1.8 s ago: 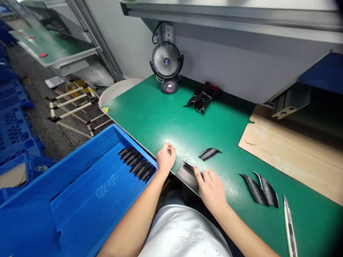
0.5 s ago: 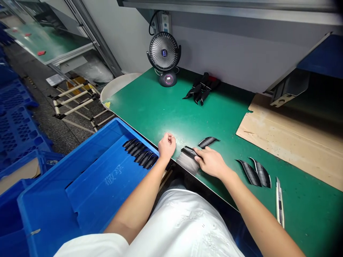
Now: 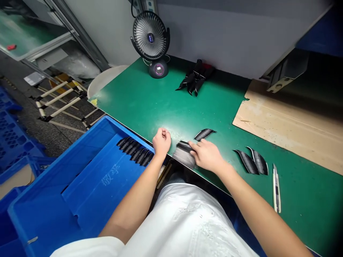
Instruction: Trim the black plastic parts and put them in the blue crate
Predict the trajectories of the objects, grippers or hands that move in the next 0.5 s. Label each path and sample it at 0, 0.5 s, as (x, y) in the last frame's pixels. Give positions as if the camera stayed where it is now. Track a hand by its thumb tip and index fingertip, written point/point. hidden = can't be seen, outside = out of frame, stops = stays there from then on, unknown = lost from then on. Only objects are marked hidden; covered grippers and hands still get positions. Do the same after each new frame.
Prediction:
curved black plastic part: (185, 146) (202, 159)
right hand: (196, 155)/(193, 146) (208, 162)/(204, 153)

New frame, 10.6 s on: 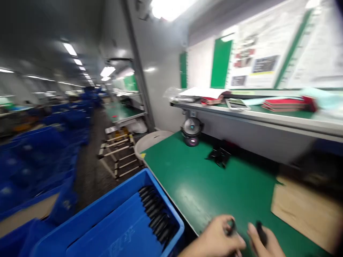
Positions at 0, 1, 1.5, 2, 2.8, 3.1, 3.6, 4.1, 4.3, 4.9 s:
curved black plastic part: hidden (280, 233) (283, 239) (289, 244) (280, 241) (275, 240) (280, 242) (257, 228) (258, 229) (260, 229)

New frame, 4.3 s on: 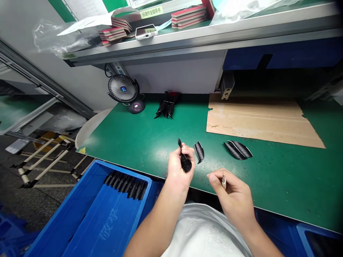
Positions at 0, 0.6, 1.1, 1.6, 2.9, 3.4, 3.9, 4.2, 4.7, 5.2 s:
curved black plastic part: (184, 158) (184, 158) (181, 156) (185, 157) (189, 142) stops
curved black plastic part: (199, 152) (199, 152) (199, 152) (199, 152) (195, 158) (195, 163) (195, 164) (196, 165) (184, 156) (176, 143)
white utility knife: (224, 182) (211, 182) (207, 175) (218, 175) (221, 185) (219, 187) (224, 185) (239, 191) (232, 195) (236, 163)
left hand: (184, 148)/(182, 145) (176, 144)/(178, 144) (169, 142)/(177, 146) (174, 143)/(182, 149) (180, 130)/(191, 140) (182, 131)/(192, 149) (181, 136)/(189, 149) (182, 136)/(190, 147) (186, 145)/(183, 142) (178, 137)/(178, 136)
right hand: (211, 179)/(210, 182) (205, 185)/(198, 170) (208, 179)/(201, 169) (204, 173)/(205, 168) (220, 188)/(210, 177) (217, 186)/(215, 197) (223, 189)/(216, 180) (221, 185)/(222, 176) (217, 187)/(213, 192) (229, 161)/(233, 165)

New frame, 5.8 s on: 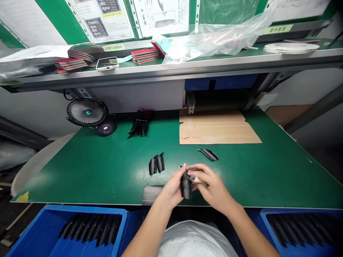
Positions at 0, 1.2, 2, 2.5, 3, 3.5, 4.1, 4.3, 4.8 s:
curved black plastic part: (185, 183) (171, 192) (175, 187) (197, 167) stops
curved black plastic part: (209, 154) (209, 154) (209, 154) (209, 154) (211, 153) (173, 178) (169, 191) (171, 192) (173, 190)
white utility knife: (198, 181) (197, 197) (215, 204) (210, 173) (222, 158) (200, 192) (196, 195) (197, 197) (214, 201)
left hand: (185, 163)/(188, 170) (151, 174)/(158, 194) (155, 169)/(158, 187) (182, 166)/(178, 165) (187, 165)/(181, 162) (159, 163)/(160, 176) (159, 179)/(160, 191) (160, 179)/(161, 191) (160, 175)/(161, 188)
right hand: (200, 182)/(190, 177) (189, 195)/(180, 191) (202, 200)/(191, 186) (205, 172)/(205, 175) (217, 158)/(217, 157) (194, 189)/(188, 176) (188, 194)/(181, 196) (190, 194)/(186, 202) (200, 197)/(189, 187)

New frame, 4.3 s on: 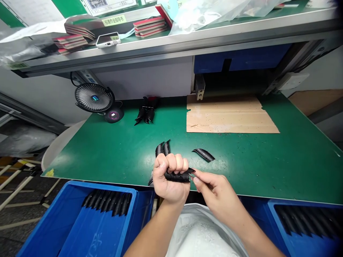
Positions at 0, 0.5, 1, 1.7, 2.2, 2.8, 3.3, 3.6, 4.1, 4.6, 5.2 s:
curved black plastic part: (204, 155) (204, 155) (206, 154) (220, 176) (222, 190) (219, 172) (219, 177) stops
curved black plastic part: (176, 176) (179, 174) (218, 152) (228, 153) stops
white utility knife: (203, 182) (221, 187) (240, 179) (257, 179) (260, 187) (244, 183) (236, 192) (235, 189) (234, 186) (236, 183) (237, 183)
left hand: (164, 163)/(165, 175) (165, 158)/(166, 171) (205, 157)/(207, 148) (227, 167)/(223, 161) (232, 176)/(228, 168) (214, 174)/(233, 164) (214, 178)/(235, 169) (213, 176)/(235, 168) (212, 173)/(234, 164) stops
right hand: (196, 179)/(191, 187) (206, 183)/(195, 173) (226, 165)/(225, 162) (241, 169)/(238, 158) (240, 180)/(243, 172) (245, 190)/(237, 169) (234, 197)/(230, 173) (234, 194)/(230, 171) (233, 189)/(230, 169) (234, 187)/(229, 170) (238, 189)/(232, 171)

